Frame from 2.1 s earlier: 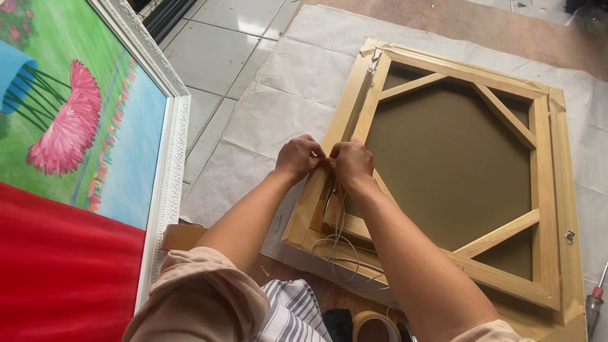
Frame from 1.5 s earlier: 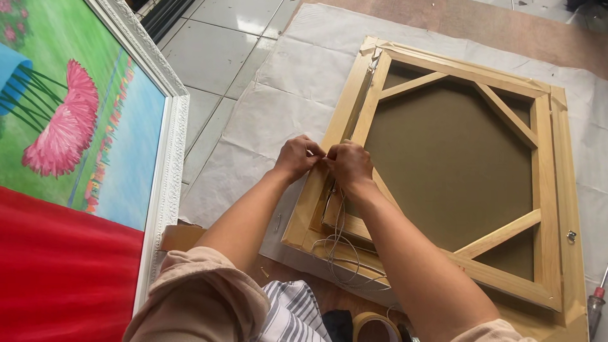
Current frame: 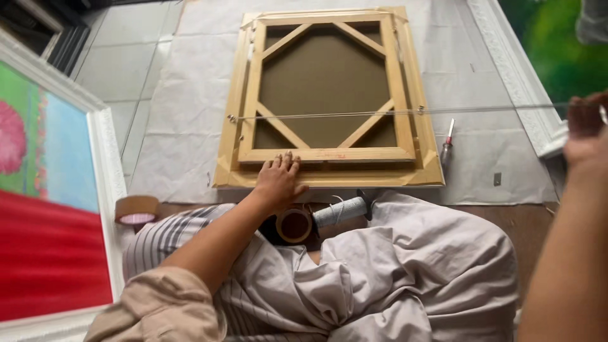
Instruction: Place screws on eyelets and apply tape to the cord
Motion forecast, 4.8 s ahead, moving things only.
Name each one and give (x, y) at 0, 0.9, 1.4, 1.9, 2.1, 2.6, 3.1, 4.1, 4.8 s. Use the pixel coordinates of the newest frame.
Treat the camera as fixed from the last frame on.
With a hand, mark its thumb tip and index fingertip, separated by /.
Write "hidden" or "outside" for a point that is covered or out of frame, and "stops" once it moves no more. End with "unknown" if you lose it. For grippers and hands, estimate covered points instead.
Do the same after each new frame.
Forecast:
white hanging cord: (404, 112) (381, 153) (391, 152) (391, 151) (389, 151) (389, 151) (388, 151) (386, 147) (358, 110)
left hand: (309, 187)/(298, 156) (418, 112)/(421, 113) (421, 110)/(420, 109) (419, 112)/(420, 109) (421, 111)/(422, 108) (423, 111)/(422, 108) (425, 110)/(422, 107) (434, 94)/(436, 94) (427, 109)/(427, 107)
right hand: outside (430, 115)/(436, 109) (436, 117)/(435, 118) (433, 116)/(433, 120) (432, 114)/(432, 119) (431, 114)/(431, 119) (432, 113)/(432, 117) (438, 97)/(440, 95) (438, 113)/(439, 111)

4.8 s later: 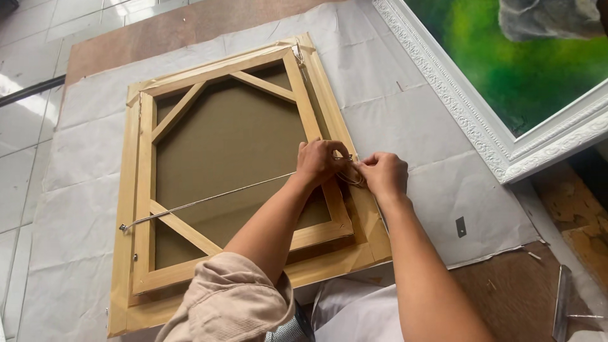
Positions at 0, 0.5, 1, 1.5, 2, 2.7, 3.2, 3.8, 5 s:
white hanging cord: (266, 181) (257, 184) (256, 184) (256, 185) (255, 184) (256, 185) (242, 193) (231, 196) (248, 263)
left hand: (348, 160)/(347, 157) (344, 152)/(347, 149) (350, 160)/(348, 149) (345, 151)/(351, 147) (340, 157)/(343, 156) (356, 156)/(354, 129) (300, 207)/(284, 180) (258, 210)/(250, 181) (276, 300)/(255, 266)
right hand: (360, 162)/(362, 160) (351, 169)/(355, 172) (353, 164)/(355, 170) (349, 161)/(354, 165) (348, 161)/(348, 156) (364, 143)/(367, 140) (347, 153)/(349, 153) (348, 174)/(347, 165) (362, 158)/(361, 157)

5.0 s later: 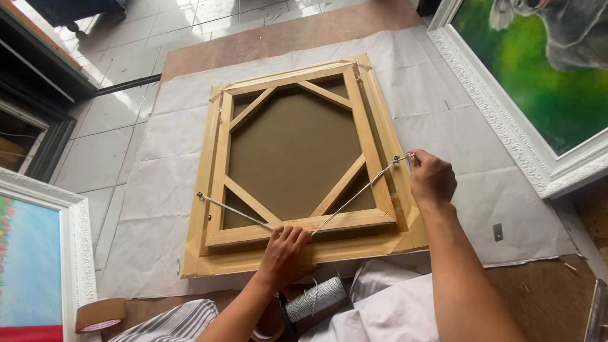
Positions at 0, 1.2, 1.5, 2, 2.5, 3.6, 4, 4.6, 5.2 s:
white hanging cord: (302, 232) (301, 180) (304, 179) (310, 191) (311, 192) (308, 202) (308, 206) stops
left hand: (321, 268)/(308, 234) (384, 164)/(384, 169) (388, 162)/(387, 157) (401, 163)/(393, 162) (399, 159)/(399, 157) (395, 186)/(392, 189) (390, 197)/(388, 189) (278, 340)/(263, 281) outside/(274, 292)
right hand: (411, 156)/(409, 156) (384, 159)/(386, 162) (390, 164)/(384, 164) (407, 160)/(399, 151) (406, 156)/(406, 144) (410, 139)/(404, 135) (392, 174)/(396, 190) (294, 291)/(295, 277) (294, 269)/(295, 267)

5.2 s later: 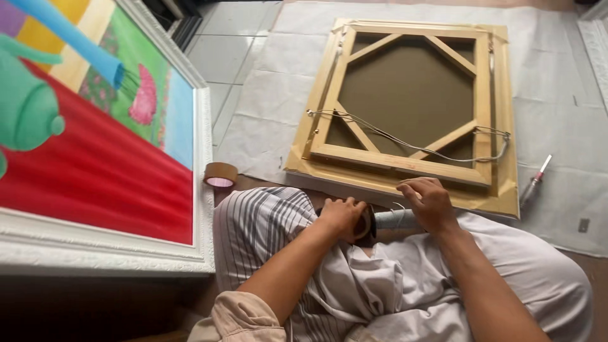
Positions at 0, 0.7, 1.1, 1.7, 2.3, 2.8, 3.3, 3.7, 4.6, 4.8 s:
brown packing tape roll: (220, 175) (225, 173) (359, 126) (385, 152) (385, 160) (386, 157) (380, 156) (383, 156) (374, 165) (372, 166)
left hand: (354, 241)/(364, 204) (218, 159)/(221, 168) (351, 141)/(353, 128) (389, 157)/(389, 148) (395, 162)/(394, 151) (384, 159)/(387, 152) (371, 154)/(380, 147) (378, 156)/(387, 148) (369, 147)/(378, 152) (368, 147)/(376, 153)
right hand: (401, 185)/(399, 186) (222, 178)/(220, 162) (381, 125)/(374, 123) (395, 157)/(403, 133) (398, 155)/(400, 151) (428, 149)/(423, 154) (445, 152)/(440, 150) (423, 143)/(419, 164) (403, 168)/(403, 174) (399, 185)/(396, 172)

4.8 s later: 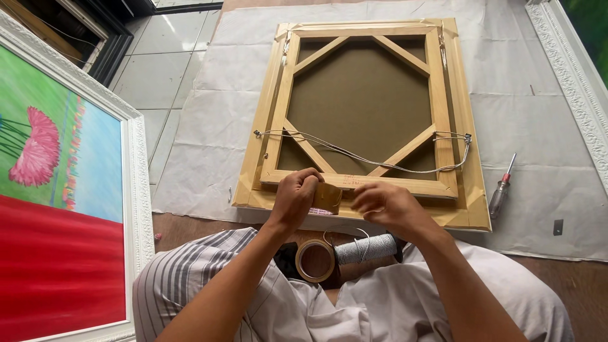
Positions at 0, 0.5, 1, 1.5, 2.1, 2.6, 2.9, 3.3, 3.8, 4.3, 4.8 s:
brown packing tape roll: (325, 199) (346, 175) (312, 169) (340, 177) (338, 173) (345, 180) (342, 177) (341, 178) (338, 184) (329, 191) (336, 219)
left hand: (315, 181)/(326, 185) (332, 174)/(318, 178) (327, 174)/(315, 167) (347, 191)/(339, 179) (349, 190)/(342, 177) (354, 206)/(344, 193) (348, 205)/(333, 200) (346, 207)/(335, 200) (341, 211)/(333, 201) (342, 198)/(326, 184) (351, 209)/(349, 190)
right hand: (356, 221)/(351, 206) (342, 188)/(347, 181) (358, 181)/(354, 172) (352, 185)/(369, 174) (353, 182)/(366, 180) (361, 174)/(362, 163) (366, 173)/(372, 158) (368, 177)/(371, 171) (360, 183)/(367, 165) (371, 172)/(374, 170) (375, 174)/(378, 168)

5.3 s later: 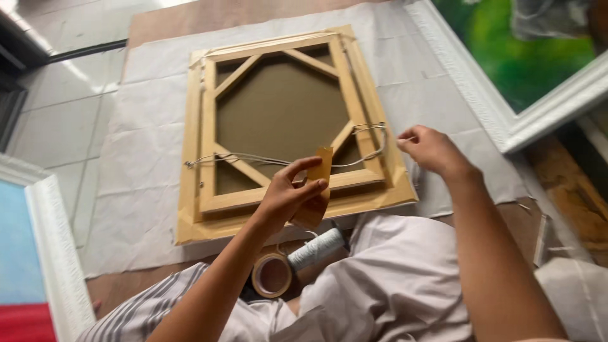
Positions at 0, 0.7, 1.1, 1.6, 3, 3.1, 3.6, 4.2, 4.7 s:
brown packing tape roll: (310, 205) (343, 204) (244, 234) (273, 220) (276, 238) (276, 240) hidden hidden (258, 241)
small dark cutter blade: hidden hidden hidden (297, 176) (273, 209) (274, 209) (438, 173) (447, 184) (447, 184)
cut piece of brown tape: hidden hidden hidden hidden hidden hidden (275, 224) (307, 208) (345, 150)
left hand: (330, 190)/(323, 163) (357, 190)/(349, 161) (250, 208)/(240, 184) (282, 200)/(273, 176) (281, 218)/(284, 189) (280, 219)/(284, 189) (266, 248)/(261, 252) (298, 240)/(307, 217) (345, 180)/(338, 150)
right hand: (399, 144)/(402, 141) (459, 190)/(471, 187) (455, 191)/(475, 195) (307, 176)/(307, 170) (281, 207)/(276, 207) (281, 209)/(278, 209) (444, 179)/(435, 172) (382, 151)/(386, 142) (367, 120)/(365, 123)

